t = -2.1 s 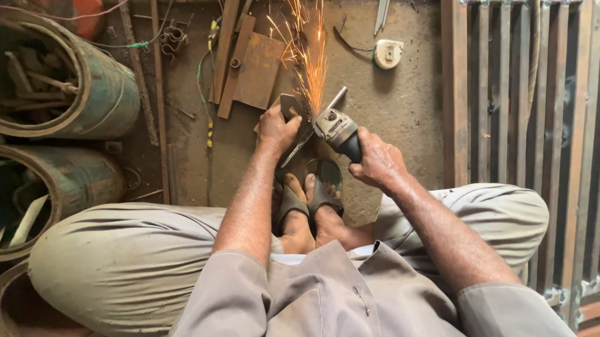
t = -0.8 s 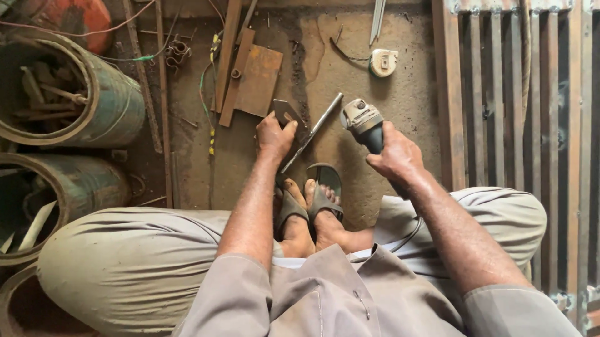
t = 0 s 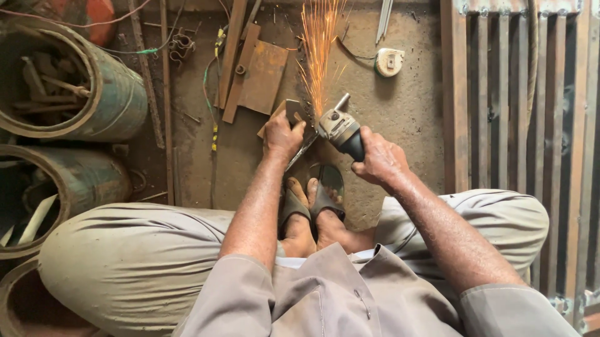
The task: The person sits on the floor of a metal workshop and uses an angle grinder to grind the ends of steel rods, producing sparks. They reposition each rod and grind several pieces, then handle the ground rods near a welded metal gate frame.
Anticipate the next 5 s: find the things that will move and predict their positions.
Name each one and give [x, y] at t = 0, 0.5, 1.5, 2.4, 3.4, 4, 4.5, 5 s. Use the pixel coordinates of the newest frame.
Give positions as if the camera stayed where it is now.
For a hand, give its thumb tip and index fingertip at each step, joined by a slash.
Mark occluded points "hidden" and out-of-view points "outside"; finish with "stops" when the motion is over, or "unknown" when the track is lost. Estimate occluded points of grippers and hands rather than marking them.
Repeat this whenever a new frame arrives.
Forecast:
angle grinder: [347, 138] [347, 128] [347, 133] [370, 126] [363, 124] [366, 127] [373, 123] [396, 116]
steel rod with welded latch plate: [309, 138] [312, 128] [321, 130] [315, 142] [309, 140] [312, 144] [316, 140] [328, 131]
left hand: [305, 120]/[296, 111] [311, 125]/[302, 120] [319, 138]/[315, 138] [335, 169]/[333, 171] [300, 119]/[293, 112] [303, 120]/[295, 116] [303, 121]/[294, 115] [316, 127]/[305, 127]
right hand: [356, 167]/[365, 134] [354, 157]/[364, 123] [356, 161]/[365, 133] [373, 152]/[387, 125] [365, 153]/[378, 120] [369, 156]/[382, 123] [372, 149]/[388, 119] [391, 137]/[411, 116]

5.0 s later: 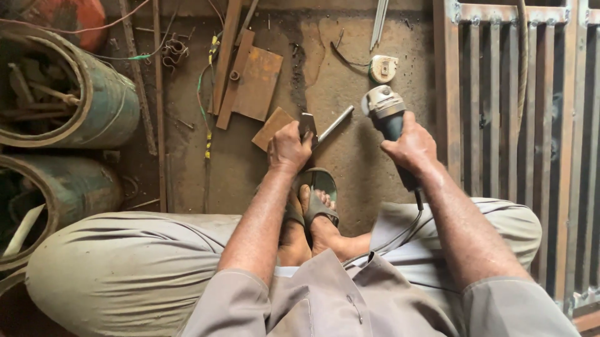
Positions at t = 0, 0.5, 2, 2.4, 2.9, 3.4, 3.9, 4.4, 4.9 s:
angle grinder: [390, 122] [369, 128] [406, 153] [403, 146] [378, 141] [371, 141] [364, 134] [363, 129] [378, 115]
steel rod with welded latch plate: [322, 137] [319, 137] [319, 123] [323, 118] [328, 139] [331, 131] [333, 138] [334, 138] [335, 128]
left hand: [311, 132]/[300, 132] [310, 135]/[300, 134] [303, 103]/[300, 111] [309, 113]/[305, 106] [328, 144]/[320, 131] [333, 146]/[329, 138] [333, 147]/[329, 138] [336, 147]/[332, 140] [351, 149]/[343, 143]
right hand: [385, 143]/[405, 121] [370, 155]/[385, 125] [392, 165]/[404, 150] [389, 160]/[402, 140] [373, 162]/[391, 133] [366, 160]/[380, 132] [359, 154]/[371, 126] [358, 150]/[368, 119] [371, 137]/[390, 110]

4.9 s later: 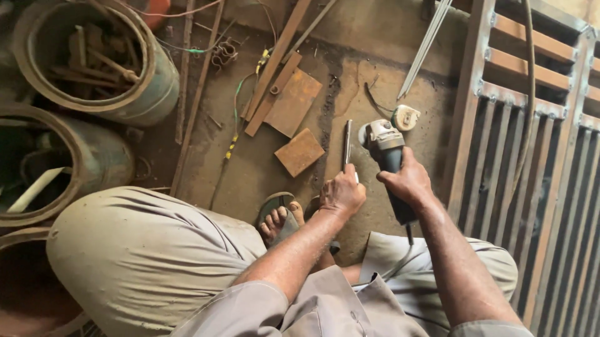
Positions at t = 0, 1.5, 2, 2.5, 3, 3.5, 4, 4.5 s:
angle grinder: [389, 157] [387, 163] [380, 155] [401, 171] [412, 181] [378, 179] [354, 170] [367, 161]
steel rod with welded latch plate: [347, 159] [349, 159] [352, 164] [354, 164] [355, 144] [326, 154] [311, 164] [308, 167]
left hand: [357, 182]/[351, 175] [369, 183]/[361, 175] [369, 181]/[361, 176] [353, 173]/[348, 167] [355, 139]/[347, 135] [325, 148]/[317, 143] [322, 142]/[318, 138] [308, 129]/[298, 118]
right hand: [379, 175]/[401, 155] [379, 182]/[396, 159] [374, 172]/[390, 149] [389, 187]/[410, 169] [395, 192]/[413, 181] [365, 194]/[387, 180] [351, 193]/[368, 167] [361, 183]/[382, 158]

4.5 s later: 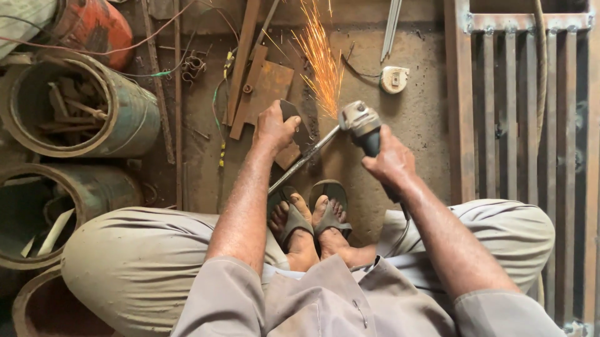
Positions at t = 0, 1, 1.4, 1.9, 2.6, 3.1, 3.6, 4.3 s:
angle grinder: [367, 134] [357, 152] [360, 149] [392, 148] [370, 153] [372, 150] [367, 146] [377, 154]
steel rod with welded latch plate: [308, 154] [312, 158] [311, 159] [331, 142] [337, 133] stops
left hand: [298, 117]/[287, 109] [296, 118]/[279, 109] [298, 117]/[281, 110] [314, 114]/[310, 113] [327, 134]/[325, 127] [328, 133]/[324, 127] [329, 128]/[324, 120] [317, 132]/[304, 124]
right hand: [366, 158]/[383, 127] [362, 177]/[368, 138] [364, 174]/[374, 139] [382, 169]/[403, 146] [370, 176]/[385, 148] [369, 172]/[387, 144] [365, 167]/[384, 143] [362, 165]/[381, 141]

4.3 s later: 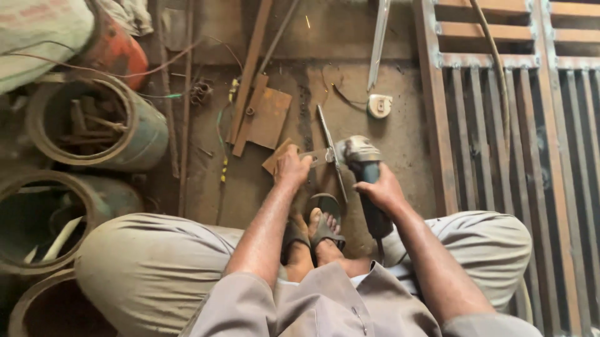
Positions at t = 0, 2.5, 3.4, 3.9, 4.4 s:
angle grinder: [367, 173] [397, 158] [472, 167] [461, 161] [442, 157]
steel rod with welded latch plate: [330, 154] [328, 189] stops
power cord with yellow tape: [224, 169] [224, 169] [216, 153] [209, 140] outside
left hand: [311, 154]/[298, 146] outside [228, 283]/[232, 273] [88, 322]/[85, 317] outside
right hand: [353, 183]/[370, 161] [415, 138]/[388, 137] [509, 139]/[499, 132] [493, 141]/[488, 137] [470, 135]/[462, 128]

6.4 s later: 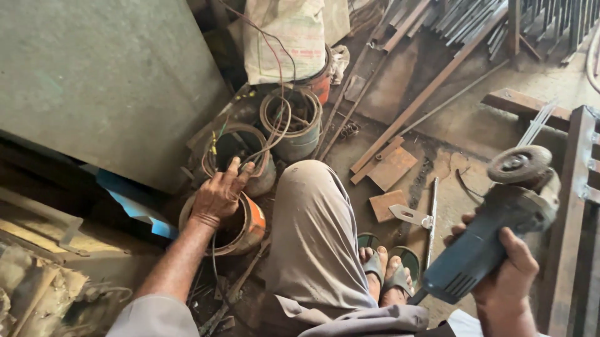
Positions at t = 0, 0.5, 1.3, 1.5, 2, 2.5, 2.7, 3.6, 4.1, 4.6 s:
angle grinder: [489, 234] [388, 190] [223, 145] [223, 146] [237, 150] [244, 119] hidden hidden hidden hidden
power cord with yellow tape: [216, 150] [239, 152] [239, 152] [239, 152] [239, 152] hidden hidden hidden hidden hidden
left hand: [233, 181]/[248, 160] [270, 186]/[268, 176] [235, 185]/[205, 164] [231, 183]/[206, 165] [231, 184]/[216, 166] [260, 147]/[241, 121] [404, 171]/[417, 145] unknown
right hand: [509, 232]/[481, 213] [395, 189]/[373, 176] [386, 230]/[379, 208] [418, 245]/[413, 228] [411, 250]/[406, 233] outside outside outside outside outside

